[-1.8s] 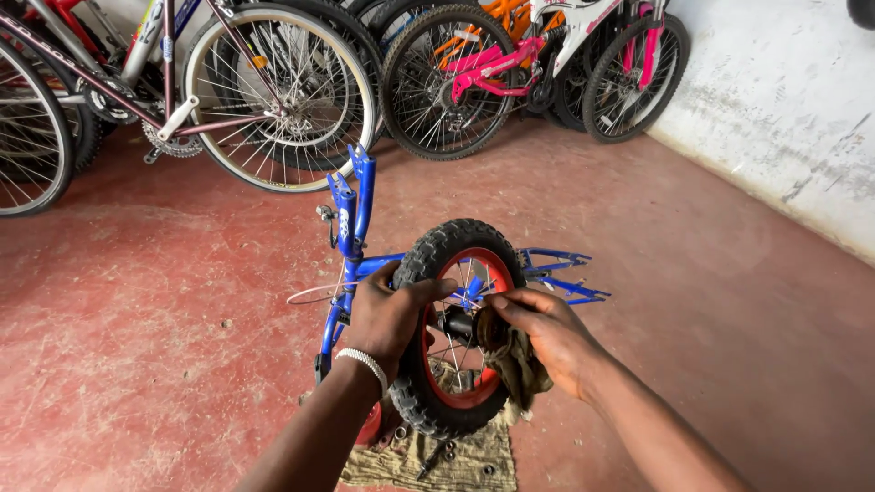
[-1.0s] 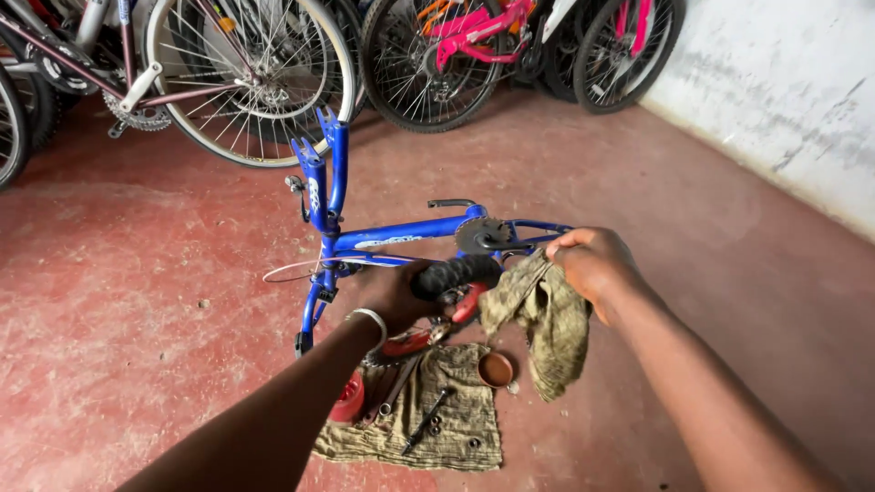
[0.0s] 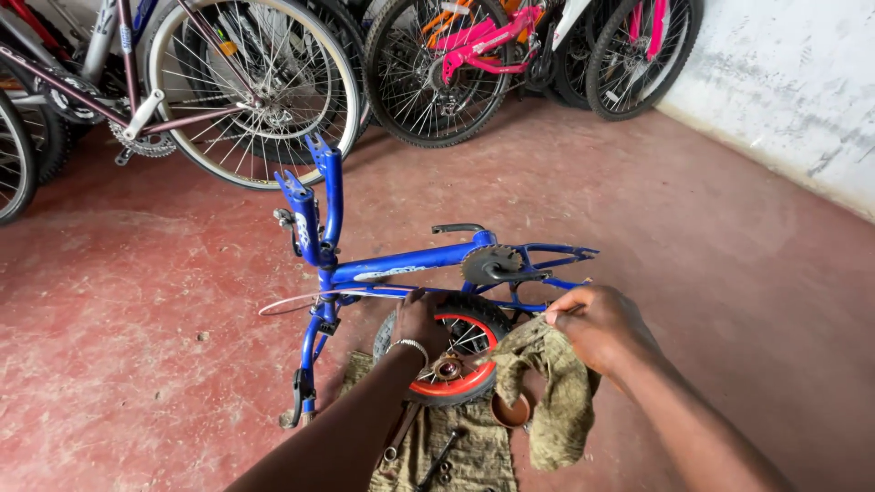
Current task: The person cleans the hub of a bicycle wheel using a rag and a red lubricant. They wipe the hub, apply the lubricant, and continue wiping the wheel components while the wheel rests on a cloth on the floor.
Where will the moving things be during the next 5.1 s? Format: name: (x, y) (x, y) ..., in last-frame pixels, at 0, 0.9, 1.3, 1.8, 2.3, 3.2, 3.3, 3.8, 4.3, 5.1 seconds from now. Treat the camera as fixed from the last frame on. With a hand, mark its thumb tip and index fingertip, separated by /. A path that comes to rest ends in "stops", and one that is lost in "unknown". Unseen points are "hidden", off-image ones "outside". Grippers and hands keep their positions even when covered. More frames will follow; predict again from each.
small bicycle wheel with red rim: (444, 351) (385, 384) stops
dirty olive rag: (550, 383) (422, 300) (395, 286) (441, 278) (403, 297) (453, 303) (430, 303) (505, 343) (538, 344) (516, 404)
left hand: (448, 326)/(442, 294) (454, 302)/(440, 302) (412, 300)/(417, 308) (430, 282)/(452, 298) (417, 287)/(428, 297) (472, 301)/(469, 301) (447, 298)/(448, 304) (517, 310)/(518, 326) (499, 314)/(509, 341) (443, 447)/(445, 448)
right hand: (549, 322)/(547, 313) (441, 304)/(443, 298) (426, 330)/(403, 316) (465, 265)/(443, 302) (414, 295)/(438, 321) (437, 301)/(443, 339) (421, 309)/(437, 342) (475, 283)/(485, 292) (531, 314)/(533, 315) (505, 415)/(515, 403)

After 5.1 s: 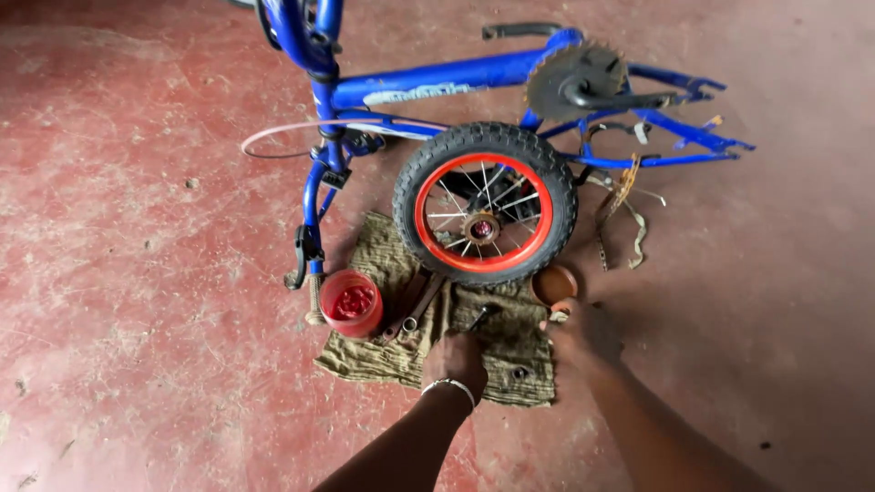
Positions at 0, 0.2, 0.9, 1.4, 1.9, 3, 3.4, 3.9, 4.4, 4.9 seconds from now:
dirty olive rag: (559, 317) (551, 320) (553, 334) (545, 335) (508, 339) (584, 389) (677, 382) (603, 455) (650, 372) (817, 351)
black metal axle rod: (474, 325) (468, 312) (466, 318) (473, 319) (473, 308) (522, 301) (434, 324) (448, 306) (463, 277) (474, 285)
left hand: (466, 360)/(467, 362) (461, 349)/(466, 348) (444, 316)/(447, 318) (468, 332)/(452, 325) (481, 316)/(475, 319) (485, 227)/(591, 346) (482, 274)/(527, 221) (481, 226)/(555, 178) (535, 249)/(602, 243) (575, 276)/(591, 265)
right hand: (544, 329)/(557, 315) (538, 328)/(549, 323) (536, 330)/(552, 331) (532, 326)/(544, 327) (520, 285)/(520, 306) (585, 257)/(561, 230) (716, 220)/(669, 240) (552, 380)/(514, 341) (655, 239)/(623, 234) (769, 174)/(695, 160)

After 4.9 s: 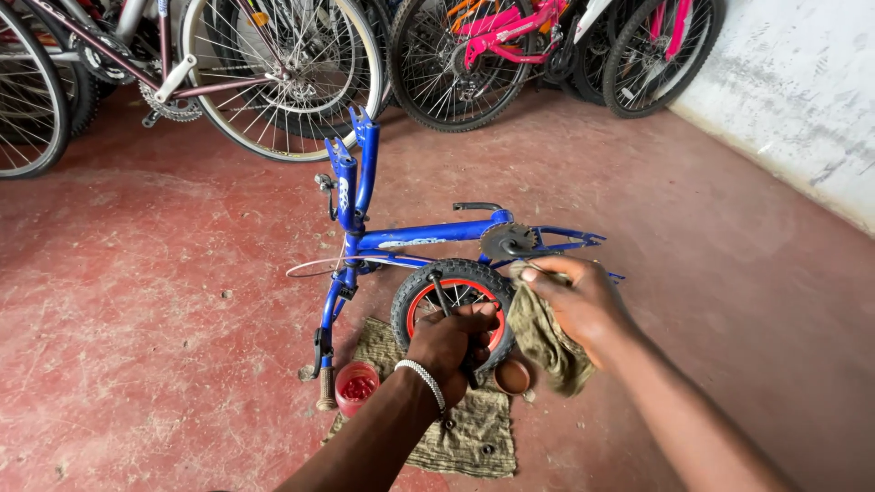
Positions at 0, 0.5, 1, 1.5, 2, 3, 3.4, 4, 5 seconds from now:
dirty olive rag: (547, 335) (511, 355) (484, 295) (504, 361) (505, 361) (522, 364) (522, 383) (514, 353) (501, 358)
black metal axle rod: (451, 321) (466, 327) (466, 325) (459, 320) (458, 319) (462, 318) (462, 322) (452, 318) (438, 310)
left hand: (485, 317)/(489, 313) (500, 318)/(491, 321) (504, 309)/(498, 312) (489, 306)/(486, 308) (485, 310)/(482, 311) (492, 305)/(489, 308) (490, 301)/(486, 305) (482, 297)/(478, 297) (463, 275)/(461, 294)
right hand: (524, 286)/(516, 280) (515, 297)/(517, 311) (517, 302)/(501, 302) (515, 286)/(525, 303) (518, 307)/(527, 302) (515, 302)/(510, 305) (526, 307)/(518, 305) (523, 314)/(517, 312) (508, 290)/(503, 286)

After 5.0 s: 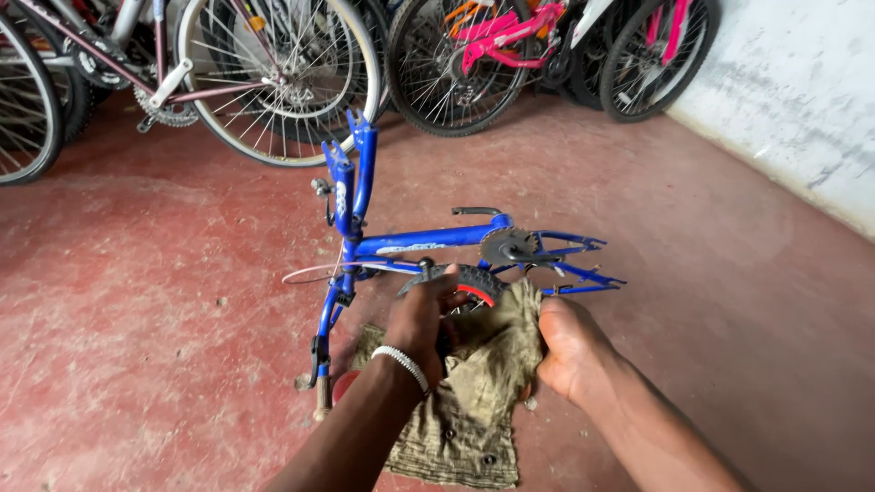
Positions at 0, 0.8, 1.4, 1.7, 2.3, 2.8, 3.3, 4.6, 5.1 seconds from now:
dirty olive rag: (499, 355) (503, 331) (491, 341) (500, 347) (495, 335) (494, 346) (492, 337) (494, 329) (512, 338)
black metal axle rod: (435, 307) (453, 301) (463, 297) (465, 292) (458, 293) (470, 305) (462, 302) (464, 310) (471, 308)
left hand: (460, 272)/(458, 292) (480, 277)/(475, 287) (494, 288)/(489, 288) (505, 294)/(495, 287) (503, 292)/(488, 285) (491, 297)/(484, 300) (487, 297)/(482, 296) (488, 299)/(486, 298) (501, 299)/(491, 297)
right hand: (506, 287)/(501, 283) (516, 283)/(518, 281) (489, 279)/(488, 290) (491, 269)/(479, 292) (497, 279)/(486, 282) (500, 299)/(492, 297) (497, 321)/(484, 290) (501, 306)/(495, 284) (513, 284)/(507, 298)

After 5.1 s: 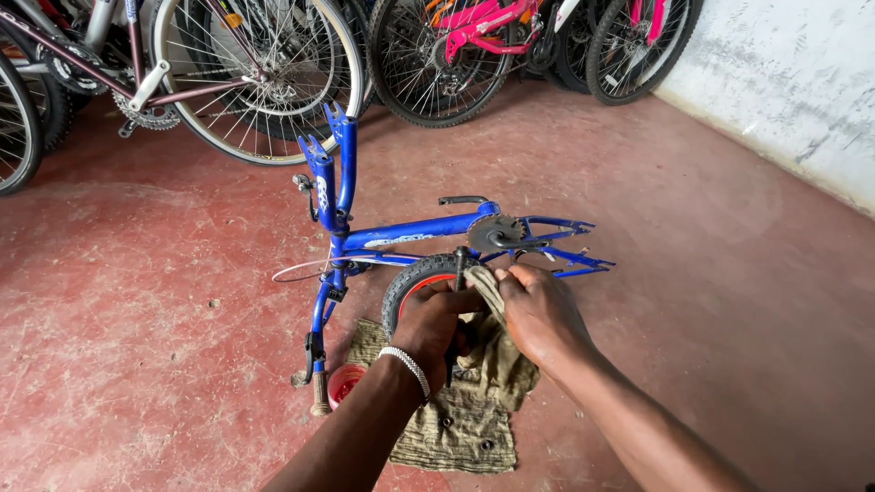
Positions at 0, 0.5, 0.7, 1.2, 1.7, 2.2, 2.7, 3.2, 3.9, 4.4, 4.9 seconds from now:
dirty olive rag: (499, 335) (506, 332) (507, 331) (528, 354) (571, 350) (538, 364) (523, 337) (503, 347) (504, 353) (511, 339) (486, 325)
black metal axle rod: (455, 307) (462, 322) (464, 324) (458, 330) (463, 327) (463, 327) (462, 325) (457, 320) (455, 299) (458, 308) (450, 318)
left hand: (485, 297)/(475, 295) (492, 302)/(484, 299) (498, 302)/(491, 303) (476, 293)/(484, 306) (489, 297)/(483, 302) (487, 299)/(489, 298) (487, 295)/(489, 293) (489, 292)/(477, 296) (486, 292)/(482, 287) (486, 296)/(487, 283) (471, 292)/(478, 293)
right hand: (497, 281)/(492, 295) (495, 276)/(509, 302) (486, 268)/(510, 296) (494, 296)/(494, 303) (554, 272)/(560, 285) (547, 266)/(536, 280) (549, 300)/(521, 271) (511, 293)/(487, 291) (497, 289)/(471, 286) (500, 285)/(479, 283) (504, 293)/(495, 291)

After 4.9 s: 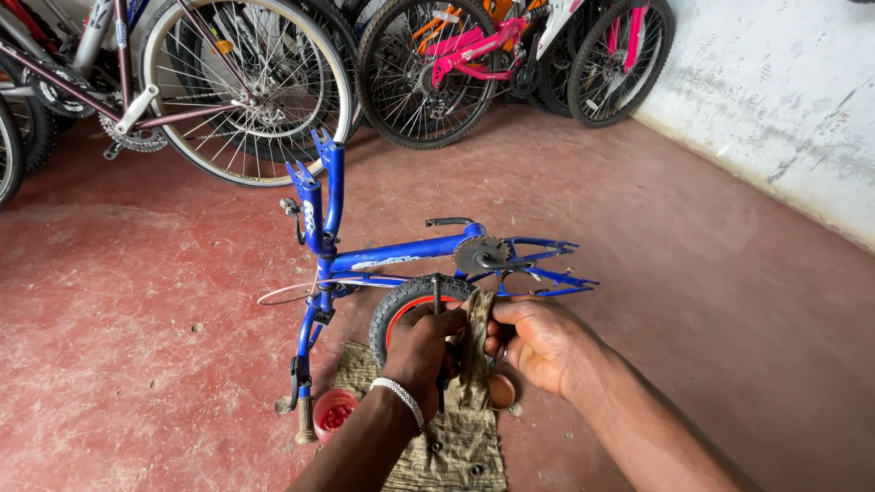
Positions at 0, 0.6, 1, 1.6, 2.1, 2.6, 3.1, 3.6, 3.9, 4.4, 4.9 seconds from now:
dirty olive rag: (474, 344) (472, 348) (478, 364) (469, 353) (469, 328) (479, 343) (474, 346) (475, 342) (481, 348) (478, 340) (484, 341)
black metal axle rod: (439, 339) (439, 328) (445, 336) (435, 329) (435, 321) (444, 334) (438, 316) (446, 308) (454, 305) stops
left hand: (459, 312)/(466, 314) (457, 292)/(462, 313) (482, 305)/(485, 312) (462, 305)/(461, 302) (460, 301)/(461, 297) (459, 310)/(467, 298) (488, 308)/(476, 302) (471, 314)/(472, 306) (476, 309)/(479, 305) (474, 315)/(477, 302) (481, 309)/(484, 295)
right hand: (492, 313)/(483, 311) (495, 312)/(484, 308) (493, 323)/(472, 313) (477, 301)/(471, 312) (481, 302)/(479, 297) (491, 291)/(486, 292) (487, 301)/(496, 305) (496, 313)/(481, 304) (500, 316)/(489, 321) (490, 305)/(477, 302) (494, 304)/(478, 293)

